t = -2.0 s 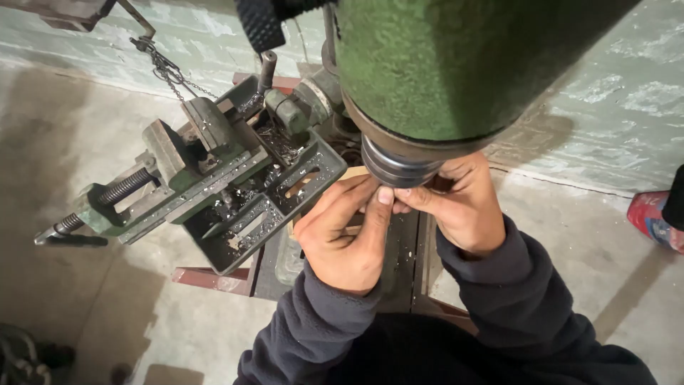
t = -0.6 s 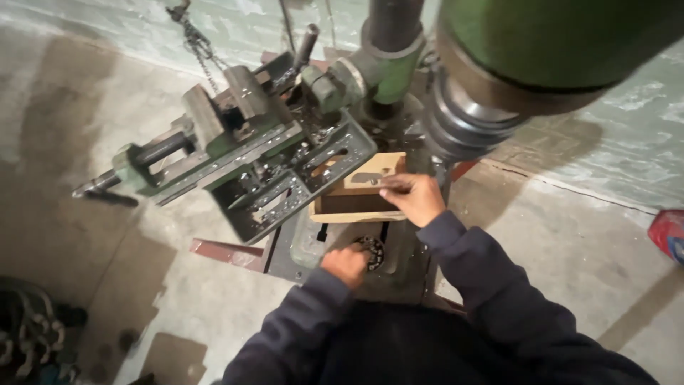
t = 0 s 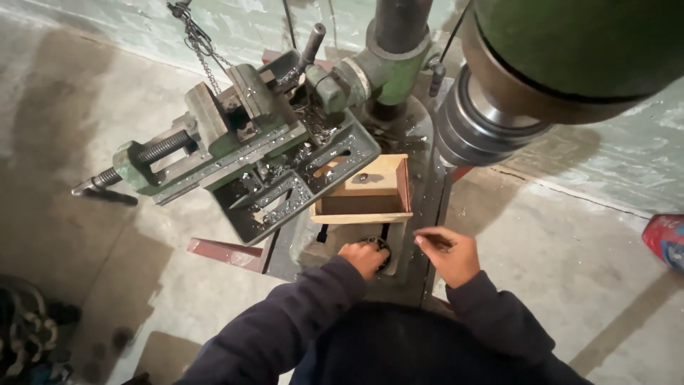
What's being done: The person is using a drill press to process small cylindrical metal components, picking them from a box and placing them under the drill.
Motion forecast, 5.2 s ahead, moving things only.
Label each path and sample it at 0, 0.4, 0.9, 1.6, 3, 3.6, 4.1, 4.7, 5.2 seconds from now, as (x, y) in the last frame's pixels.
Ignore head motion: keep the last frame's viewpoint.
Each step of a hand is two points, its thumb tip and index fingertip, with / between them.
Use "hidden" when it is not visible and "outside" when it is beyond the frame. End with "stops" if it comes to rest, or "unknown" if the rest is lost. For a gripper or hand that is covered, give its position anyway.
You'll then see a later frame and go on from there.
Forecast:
small metal bushing: hidden hidden (404, 236) (457, 173) (451, 166) (456, 168) (455, 166) (451, 195) (399, 183)
left hand: (376, 263)/(383, 255) (377, 259)/(381, 255) (396, 241)/(399, 241) (443, 177)/(456, 192) (441, 167)/(457, 180) (445, 167)/(462, 181) (443, 167)/(463, 180) (442, 203)/(459, 211) (380, 258)/(379, 252)
right hand: (419, 240)/(418, 234) (419, 244)/(417, 237) (419, 248)/(415, 230) (468, 179)/(448, 158) (463, 166)/(437, 151) (470, 163)/(439, 152) (474, 164)/(442, 151) (459, 199)/(437, 183) (396, 189)/(400, 177)

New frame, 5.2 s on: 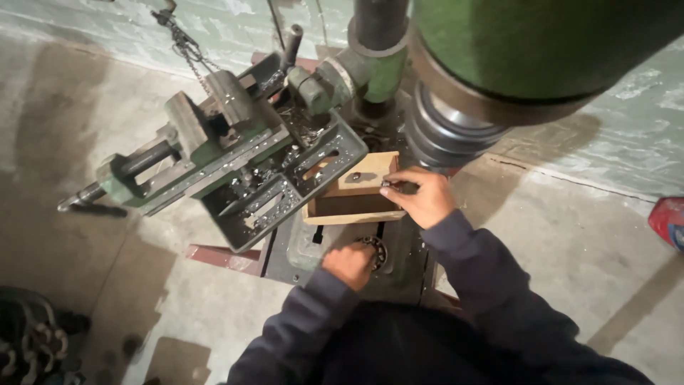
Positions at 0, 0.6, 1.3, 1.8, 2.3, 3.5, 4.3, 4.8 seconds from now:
small metal bushing: (386, 184) (356, 171) stops
small metal bushing: hidden hidden hidden (407, 227) (419, 208) (422, 168) stops
left hand: (373, 260)/(372, 254) (372, 259)/(374, 256) (370, 254)/(371, 248) (404, 235)/(402, 226) (408, 212)/(424, 215) (408, 160)/(428, 177) (413, 163)/(434, 176) (412, 165)/(431, 186)
right hand: (382, 191)/(387, 178) (425, 226)/(427, 220) (406, 243)/(406, 236) (411, 241)/(408, 219) (428, 217)/(424, 197) (429, 171)/(413, 163) (435, 169)/(415, 155) (435, 170)/(417, 159)

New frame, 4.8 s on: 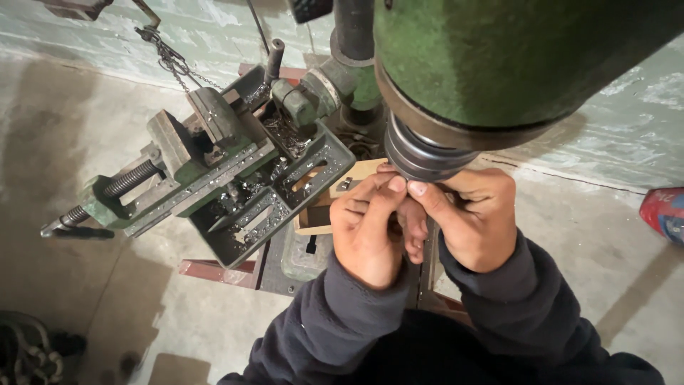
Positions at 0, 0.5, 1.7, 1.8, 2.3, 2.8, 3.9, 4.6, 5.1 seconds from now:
small metal bushing: (407, 182) (408, 180) (416, 241) (389, 202) (347, 188) (347, 188) hidden hidden hidden
wide metal bushing: hidden hidden hidden hidden hidden hidden (420, 227) (412, 177) (415, 174)
left hand: (393, 180)/(413, 201) (393, 181)/(415, 199) (400, 254)/(417, 252) (386, 251)/(389, 246) (359, 260)/(360, 258) (360, 256)/(365, 251) (418, 246)/(409, 210) (413, 187)/(409, 160) (414, 182)/(414, 153)
right hand: (415, 185)/(398, 174) (418, 181)/(398, 179) (423, 241)/(406, 224) (397, 213)/(389, 198) (391, 187)/(394, 179) (400, 231)/(397, 217) (435, 234)/(424, 212) (429, 184)/(422, 171) (431, 178)/(421, 171)

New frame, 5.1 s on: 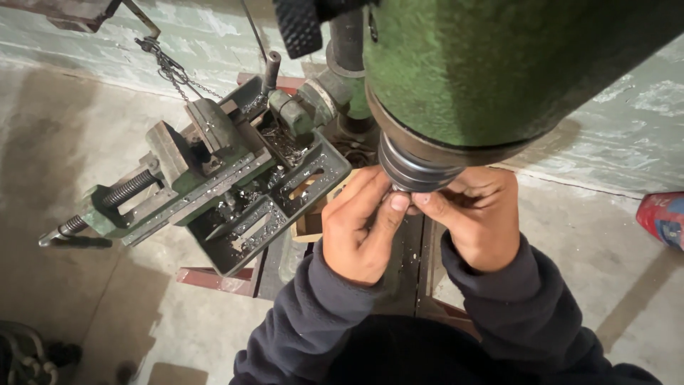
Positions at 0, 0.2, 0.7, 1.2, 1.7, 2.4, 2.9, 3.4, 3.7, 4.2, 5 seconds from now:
wide metal bushing: (401, 189) (400, 188) (400, 189) (399, 190) (402, 192) (393, 297) (352, 202) (343, 205) (343, 205) (343, 205) hidden
small metal bushing: hidden hidden hidden hidden hidden hidden hidden hidden (371, 270) (393, 236) (401, 193)
left hand: (403, 194)/(403, 166) (403, 193)/(404, 163) (402, 194)/(405, 166) (402, 192)/(402, 168) (404, 194)/(400, 168) (402, 299)/(393, 256) (358, 275)/(363, 268) (356, 273)/(359, 268) (366, 273)/(363, 262) (390, 250)/(385, 230) (396, 202)/(394, 179)
right hand: (420, 190)/(411, 183) (420, 189)/(414, 181) (420, 192)/(413, 189) (420, 191)/(411, 184) (422, 187)/(413, 176) (420, 286)/(419, 265) (365, 197)/(366, 187) (403, 226)/(399, 218) (388, 262)/(378, 256) (407, 247)/(400, 228) (413, 201)/(409, 188)

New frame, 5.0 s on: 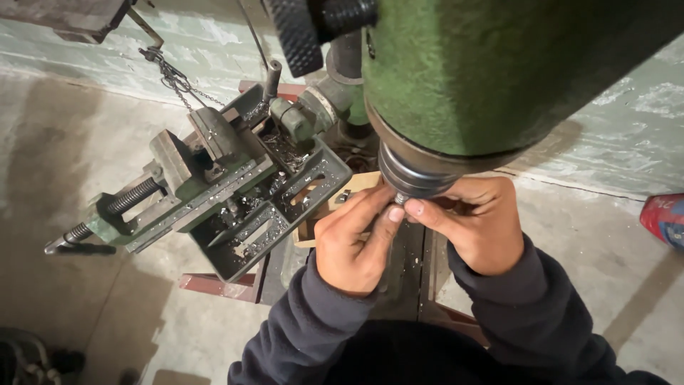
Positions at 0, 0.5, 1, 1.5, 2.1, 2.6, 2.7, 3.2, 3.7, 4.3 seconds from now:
small metal bushing: (401, 199) (403, 196) (403, 194) (403, 194) (402, 194) (403, 193) (403, 194) (397, 193) (393, 232) (352, 196)
left hand: (396, 208)/(394, 185) (400, 205)/(400, 180) (402, 201)/(398, 176) (399, 201)/(395, 176) (399, 200)/(395, 174) (400, 199)/(396, 175) (400, 200)/(396, 174) (398, 205)/(394, 181) (364, 260)/(359, 257) (356, 276)/(357, 273)
right hand: (414, 207)/(409, 193) (417, 200)/(412, 191) (417, 194)/(411, 184) (413, 195)/(407, 186) (416, 194)/(410, 182) (416, 194)/(411, 182) (416, 193)/(410, 183) (416, 197)/(412, 185) (404, 245)/(398, 233) (370, 203)/(371, 194)

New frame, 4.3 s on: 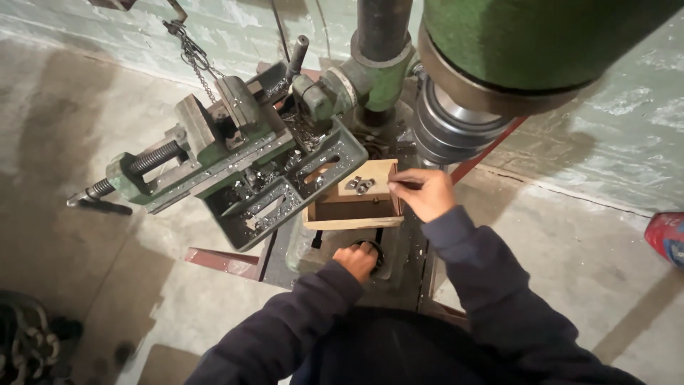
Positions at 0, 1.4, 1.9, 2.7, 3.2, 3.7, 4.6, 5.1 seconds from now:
small metal bushing: hidden hidden hidden hidden hidden (382, 234) (432, 170) (433, 169)
left hand: (367, 261)/(369, 257) (368, 250)/(368, 250) (348, 235)/(341, 234) (336, 260)/(332, 258) (337, 262)/(333, 259) (373, 235)/(386, 239) (420, 167)/(439, 182) (420, 168)/(437, 185)
right hand: (392, 186)/(393, 177) (405, 241)/(403, 235) (388, 256)/(386, 243) (360, 258)/(356, 254) (359, 267)/(356, 260) (383, 239)/(383, 228) (442, 167)/(429, 176) (441, 168)/(420, 156)

